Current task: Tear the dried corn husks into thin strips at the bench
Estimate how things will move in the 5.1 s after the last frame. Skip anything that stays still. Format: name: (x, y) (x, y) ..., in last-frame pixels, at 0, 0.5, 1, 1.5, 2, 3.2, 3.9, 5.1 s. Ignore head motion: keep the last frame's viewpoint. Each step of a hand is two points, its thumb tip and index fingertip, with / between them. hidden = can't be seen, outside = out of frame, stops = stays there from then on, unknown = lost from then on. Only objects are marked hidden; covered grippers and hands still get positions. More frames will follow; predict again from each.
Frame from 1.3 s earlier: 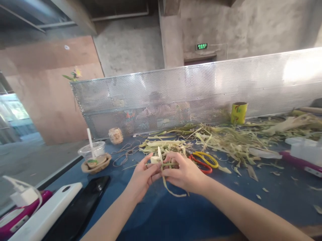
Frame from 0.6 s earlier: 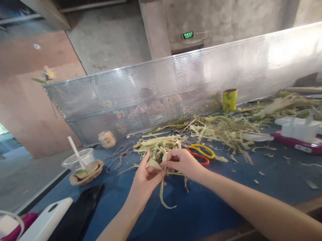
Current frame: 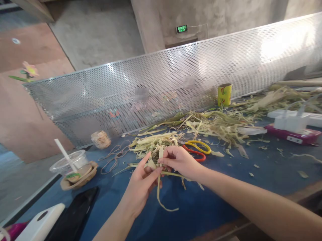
knotted bunch of pale corn husk strips: (159, 167) (155, 168) (151, 164) (154, 163) (151, 164) (154, 167) (155, 173) (158, 170)
left hand: (163, 166)/(150, 152) (157, 169)/(151, 157) (158, 169)/(144, 151) (158, 166)/(134, 148) (151, 164)/(135, 151) (156, 163)/(139, 150) (160, 170)/(139, 152) (164, 173)/(139, 152)
right hand: (156, 163)/(166, 165) (162, 162)/(162, 152) (157, 172)/(157, 173) (158, 162)/(166, 163) (165, 166)/(157, 158) (162, 164)/(154, 164) (158, 172)/(156, 175) (159, 170)/(159, 168)

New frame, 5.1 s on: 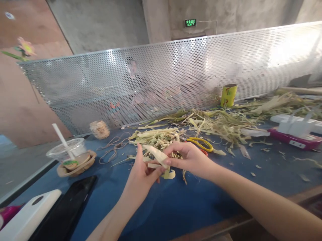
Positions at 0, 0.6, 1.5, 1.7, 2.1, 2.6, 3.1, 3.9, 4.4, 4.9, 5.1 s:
knotted bunch of pale corn husk strips: (162, 163) (161, 167) (160, 165) (160, 164) (159, 163) (158, 160) (154, 157) (155, 156) (158, 156) (159, 157) (161, 156)
left hand: (168, 166)/(141, 144) (163, 162)/(136, 146) (163, 161)/(136, 142) (163, 161)/(137, 141) (161, 162)/(136, 141) (154, 157)/(145, 147) (151, 154)/(151, 146) (146, 153)/(137, 143) (153, 158)/(141, 141) (153, 158)/(146, 144) (157, 158)/(142, 141)
right hand: (164, 162)/(163, 160) (166, 168)/(165, 165) (166, 167)/(166, 169) (166, 168)/(166, 168) (165, 169)/(165, 169) (158, 168)/(161, 152) (154, 167)/(161, 172) (159, 169)/(162, 164) (161, 164)/(163, 176) (160, 171)/(159, 166) (155, 170)/(152, 153)

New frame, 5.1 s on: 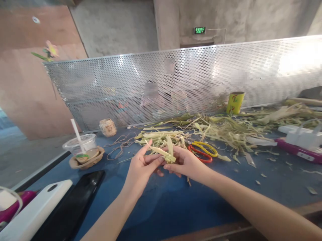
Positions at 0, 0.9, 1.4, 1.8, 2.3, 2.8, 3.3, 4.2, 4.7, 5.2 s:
knotted bunch of pale corn husk strips: (169, 156) (169, 155) (165, 154) (167, 159) (168, 165) (168, 164) (165, 162) (168, 160) (164, 159) (162, 155)
left hand: (165, 157)/(150, 140) (158, 150)/(141, 133) (167, 153)/(142, 138) (169, 155)/(143, 138) (170, 159)/(150, 139) (171, 162)/(155, 141) (174, 168)/(150, 141) (173, 170)/(139, 143) (167, 162)/(143, 136) (160, 156)/(157, 139)
right hand: (163, 168)/(160, 153) (169, 152)/(174, 161) (167, 154)/(170, 171) (168, 156)/(165, 151) (169, 160)/(164, 154) (170, 157)/(168, 162) (169, 162)/(161, 156) (166, 164)/(168, 162) (167, 163)/(168, 150) (176, 157)/(181, 162)

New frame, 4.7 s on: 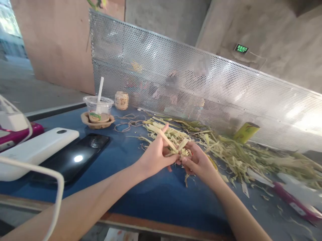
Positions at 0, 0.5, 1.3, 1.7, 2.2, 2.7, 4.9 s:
knotted bunch of pale corn husk strips: (178, 152) (177, 147) (178, 147) (182, 154) (177, 152) (185, 154) (190, 146)
left hand: (182, 155)/(163, 123) (180, 148)/(175, 131) (179, 147)/(155, 119) (180, 146)/(155, 116) (177, 144)/(150, 113) (178, 157)/(171, 123) unknown
right hand: (181, 156)/(181, 145) (190, 155)/(192, 161) (177, 150)/(181, 160) (180, 155)/(178, 155) (173, 155)/(176, 170) (178, 153)/(178, 155) (191, 141)/(180, 138)

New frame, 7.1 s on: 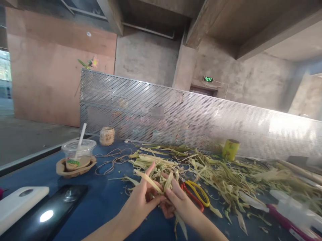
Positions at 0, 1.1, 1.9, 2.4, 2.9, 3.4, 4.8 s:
knotted bunch of pale corn husk strips: (164, 191) (157, 187) (164, 191) (165, 194) (167, 193) (168, 193) (162, 196)
left hand: (164, 193)/(152, 160) (159, 181)/(145, 162) (165, 185)/(158, 170) (167, 195)/(142, 158) (166, 195)/(145, 155) (164, 196)/(146, 161) (162, 206)/(151, 169)
right hand: (164, 186)/(161, 176) (165, 190)/(157, 193) (170, 177)/(165, 186) (159, 201)/(156, 195) (166, 192)/(159, 190) (162, 192)/(164, 195) (160, 196)/(162, 198)

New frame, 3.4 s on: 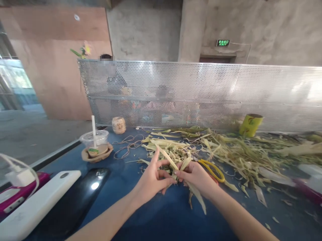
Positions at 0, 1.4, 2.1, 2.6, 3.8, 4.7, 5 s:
knotted bunch of pale corn husk strips: (179, 172) (174, 175) (167, 167) (168, 167) (164, 165) (173, 168) (171, 167)
left hand: (175, 176)/(155, 145) (173, 184)/(161, 151) (170, 167)/(153, 143) (172, 166)/(156, 148) (166, 164)/(151, 142) (175, 171)/(156, 146) (174, 169)/(156, 146)
right hand: (172, 172)/(175, 174) (170, 175)/(174, 176) (173, 171)/(176, 160) (172, 182)/(165, 180) (177, 170)/(170, 167) (175, 167)/(177, 155) (178, 162)/(183, 171)

